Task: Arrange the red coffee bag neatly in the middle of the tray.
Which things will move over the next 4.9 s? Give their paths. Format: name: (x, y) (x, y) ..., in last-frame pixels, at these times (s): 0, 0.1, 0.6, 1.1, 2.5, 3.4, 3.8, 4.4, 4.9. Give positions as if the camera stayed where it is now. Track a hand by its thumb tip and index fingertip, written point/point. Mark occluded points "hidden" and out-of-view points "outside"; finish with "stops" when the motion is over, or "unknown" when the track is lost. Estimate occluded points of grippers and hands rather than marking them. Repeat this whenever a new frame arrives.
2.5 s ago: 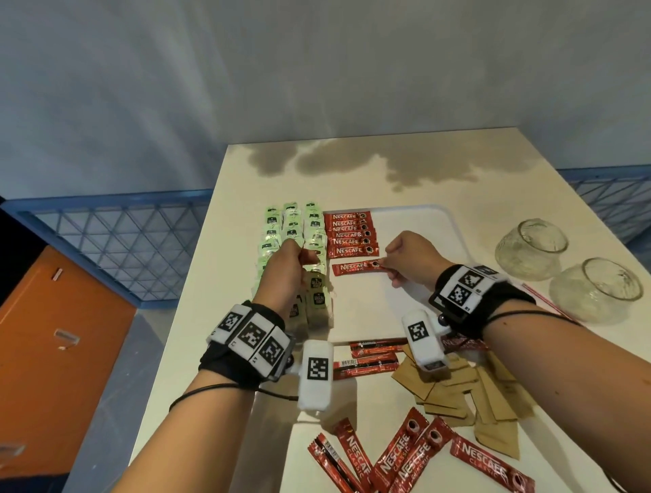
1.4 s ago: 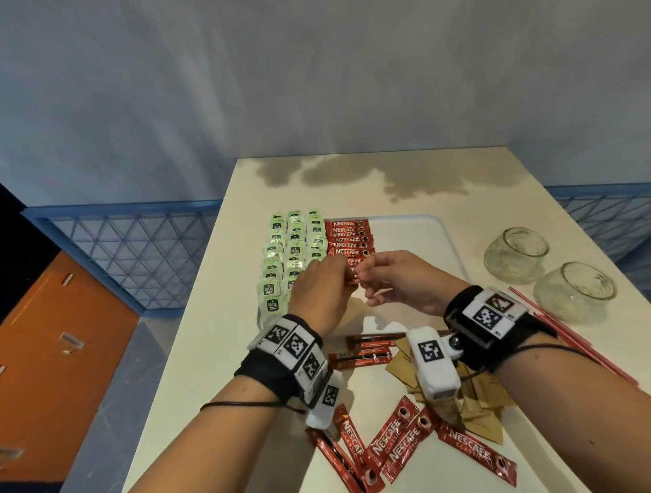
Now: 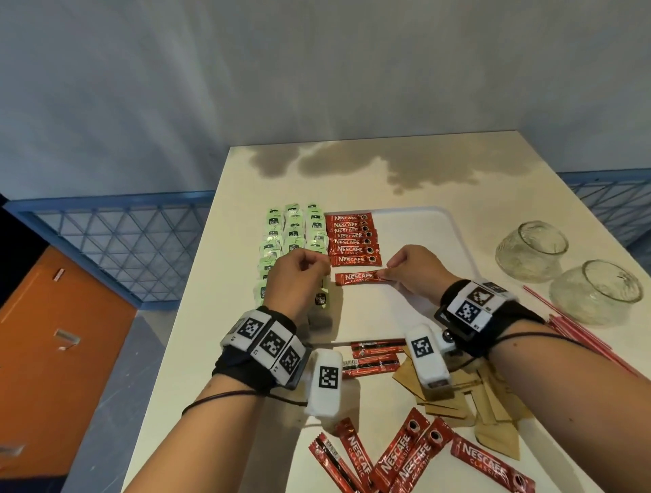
red Nescafe coffee sachet: (363, 278) (357, 274) (355, 265) stops
red Nescafe coffee sachet: (420, 455) (420, 455) (420, 455) (420, 455) (408, 333) (442, 322) (410, 326) (378, 283) (362, 275)
red Nescafe coffee sachet: (400, 446) (400, 446) (400, 446) (400, 446) (403, 343) hidden hidden hidden hidden
red Nescafe coffee sachet: (357, 453) (357, 453) (357, 453) (357, 453) (349, 323) (393, 346) (368, 300) (310, 268) (309, 261)
red Nescafe coffee sachet: (334, 465) (334, 465) (334, 465) (334, 465) hidden hidden (358, 298) (301, 256) (293, 254)
left hand: (323, 257)/(328, 260) (320, 257)/(324, 259) (313, 262)/(317, 264) (357, 425)/(366, 406) (364, 354)/(365, 351) (419, 299)/(433, 328) (405, 320)/(399, 311) (315, 263)/(325, 269) (311, 255)/(318, 263)
right hand: (381, 273)/(390, 272) (376, 272)/(390, 269) (371, 260)/(388, 274) (397, 397)/(393, 379) (428, 370)/(423, 362) (477, 335)/(462, 308) (425, 342)/(418, 320) (402, 282)/(401, 288) (385, 278)/(400, 265)

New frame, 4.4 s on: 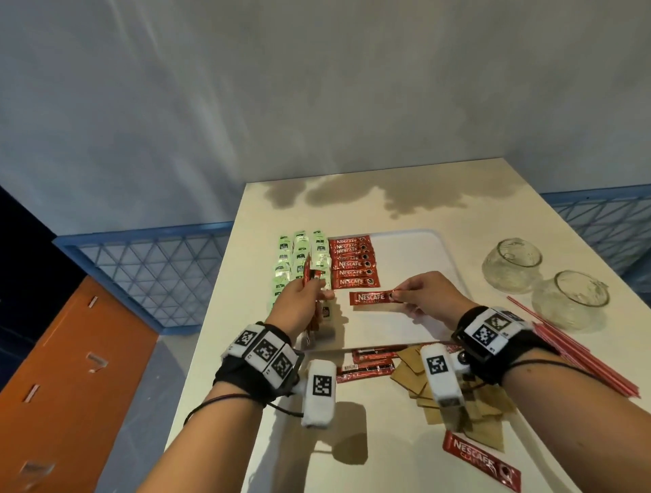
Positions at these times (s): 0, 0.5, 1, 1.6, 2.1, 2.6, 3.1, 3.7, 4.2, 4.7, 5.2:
red Nescafe coffee sachet: (374, 297) (361, 291) (355, 279) (355, 279) (355, 279) (355, 279) (355, 279) (355, 279) hidden hidden hidden
red Nescafe coffee sachet: hidden hidden hidden hidden (377, 318) (397, 311) (360, 284) (355, 299) stops
red Nescafe coffee sachet: (314, 285) (313, 278) (337, 290) (349, 296) (356, 300) (351, 276) (328, 272) (309, 274) (337, 286) (349, 287) (348, 287)
red Nescafe coffee sachet: (306, 274) (300, 272) (320, 287) (332, 285) hidden hidden hidden (305, 334) hidden hidden hidden
left hand: (317, 279)/(326, 285) (314, 273)/(321, 279) (338, 292)/(337, 293) (352, 297)/(351, 294) (373, 304)/(369, 313) (359, 284)/(362, 298) (338, 275)/(342, 283) (305, 279)/(307, 285) (333, 284)/(333, 293) (335, 286)/(334, 287) (334, 282)/(333, 286)
right hand: (394, 295)/(394, 300) (381, 293)/(393, 280) (372, 272)/(382, 278) (374, 294)/(372, 287) (368, 282)/(370, 289) (363, 295)/(366, 289) (379, 276)/(376, 280) (371, 297)/(377, 302) (363, 264)/(365, 279) (372, 279)/(373, 283) (382, 280)/(379, 286)

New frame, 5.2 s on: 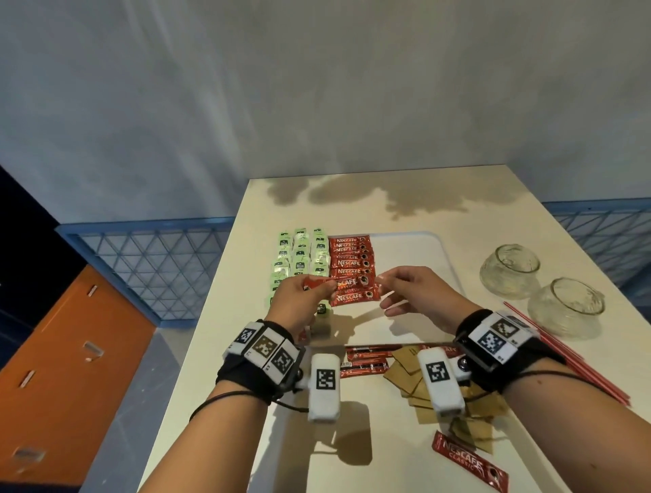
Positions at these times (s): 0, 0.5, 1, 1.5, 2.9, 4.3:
red Nescafe coffee sachet: (346, 285) (367, 314) (354, 301) hidden (354, 300) hidden
red Nescafe coffee sachet: hidden hidden (300, 311) (339, 313) (361, 321) (356, 307)
red Nescafe coffee sachet: (363, 372) (363, 372) (363, 372) (363, 372) (363, 372) (375, 389)
red Nescafe coffee sachet: (363, 364) (363, 364) (363, 364) (363, 364) (363, 364) (380, 367)
left hand: (332, 279)/(331, 283) (305, 270)/(318, 269) (300, 256)/(310, 246) (335, 251)/(374, 289) (318, 271)/(329, 275) (372, 388)/(371, 362)
right hand: (380, 279)/(377, 285) (387, 309)/(391, 314) (370, 298)/(383, 291) (348, 291)/(351, 293) (375, 314)/(379, 315) (449, 451)/(450, 427)

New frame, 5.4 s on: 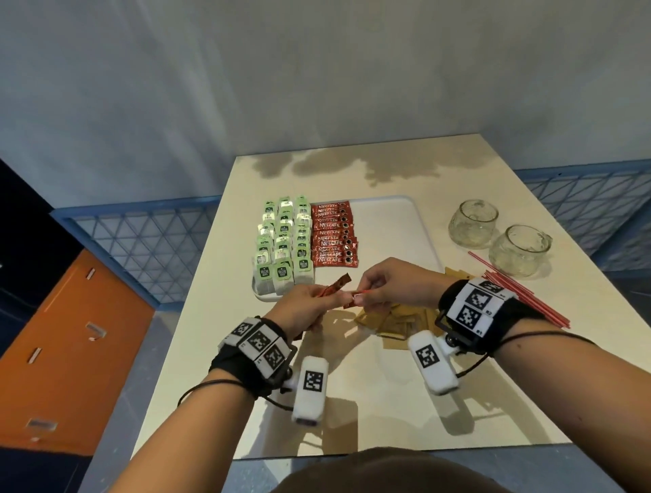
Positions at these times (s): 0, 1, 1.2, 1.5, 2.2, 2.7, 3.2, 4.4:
red Nescafe coffee sachet: (354, 298) (339, 267) (333, 260) (332, 258) (332, 258) (332, 258) (332, 258) hidden
red Nescafe coffee sachet: (334, 287) (279, 222) (288, 223) (306, 235) (317, 242) (338, 265) (337, 273) (332, 264)
red Nescafe coffee sachet: hidden (283, 263) (279, 234) (287, 240) (295, 239) (289, 247) (284, 254) (327, 251)
left hand: (350, 294)/(337, 306) (286, 225)/(294, 238) (294, 227)/(297, 237) (309, 239)/(301, 256) (320, 243)/(316, 253) (305, 229)/(309, 243) (284, 238)/(287, 238) (315, 258)/(318, 248)
right hand: (353, 301)/(359, 302) (357, 268)/(369, 261) (353, 262)/(366, 254) (351, 254)/(365, 253) (330, 240)/(332, 241) (360, 259)/(358, 262) (356, 272)/(368, 262) (351, 242)/(349, 246)

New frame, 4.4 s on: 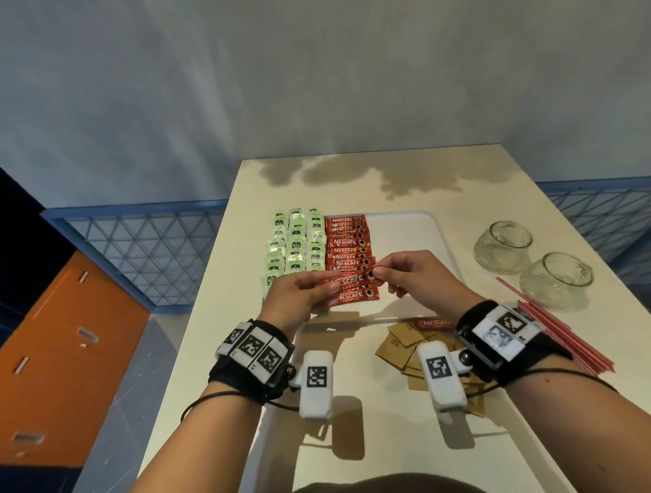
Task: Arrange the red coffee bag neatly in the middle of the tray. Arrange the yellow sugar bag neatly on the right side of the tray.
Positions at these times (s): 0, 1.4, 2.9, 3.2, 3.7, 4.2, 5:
red Nescafe coffee sachet: (348, 278) hidden (355, 304) (355, 304) hidden hidden hidden
red Nescafe coffee sachet: (434, 324) (434, 324) (366, 286) (359, 310) (357, 311) (364, 316) (364, 316)
left hand: (336, 288)/(339, 276) (386, 299)/(391, 294) (354, 286)/(355, 285) (341, 300)/(340, 292) (344, 304)/(345, 295) (365, 309)/(363, 308) (396, 365)/(380, 341)
right hand: (376, 270)/(373, 274) (453, 297)/(453, 296) (390, 280)/(388, 283) (378, 304)/(382, 306) (376, 299)/(389, 298) (404, 300)/(412, 300) (426, 332)/(436, 333)

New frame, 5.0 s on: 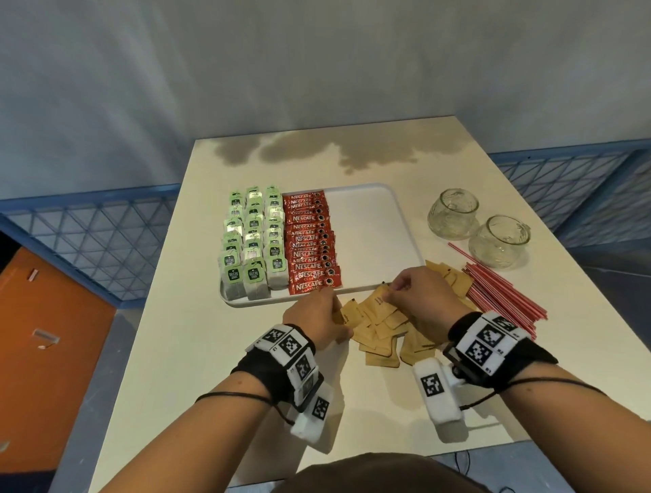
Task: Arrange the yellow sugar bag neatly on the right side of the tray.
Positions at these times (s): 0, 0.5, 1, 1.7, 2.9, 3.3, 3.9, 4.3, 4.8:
bunch of yellow-brown sugar packets: (351, 314) (349, 285) (350, 305) (356, 292) (324, 307) (324, 308) (323, 298) (322, 274) (292, 237)
yellow-brown sugar packet: hidden hidden hidden hidden (384, 313) (386, 314) (361, 269) (351, 270) (352, 219)
left hand: (353, 330)/(338, 310) (343, 276)/(356, 288) (367, 305)/(361, 300) (378, 285)/(370, 292) (347, 301)/(347, 302) (350, 301)/(348, 304) (351, 300)/(347, 296) (343, 273)/(339, 273) (297, 229)/(302, 222)
right hand: (381, 297)/(391, 297) (366, 268)/(370, 270) (367, 286)/(378, 278) (377, 286)/(376, 293) (383, 327)/(379, 301) (385, 328)/(380, 307) (375, 273)/(376, 272) (361, 269)/(362, 270) (359, 217)/(359, 221)

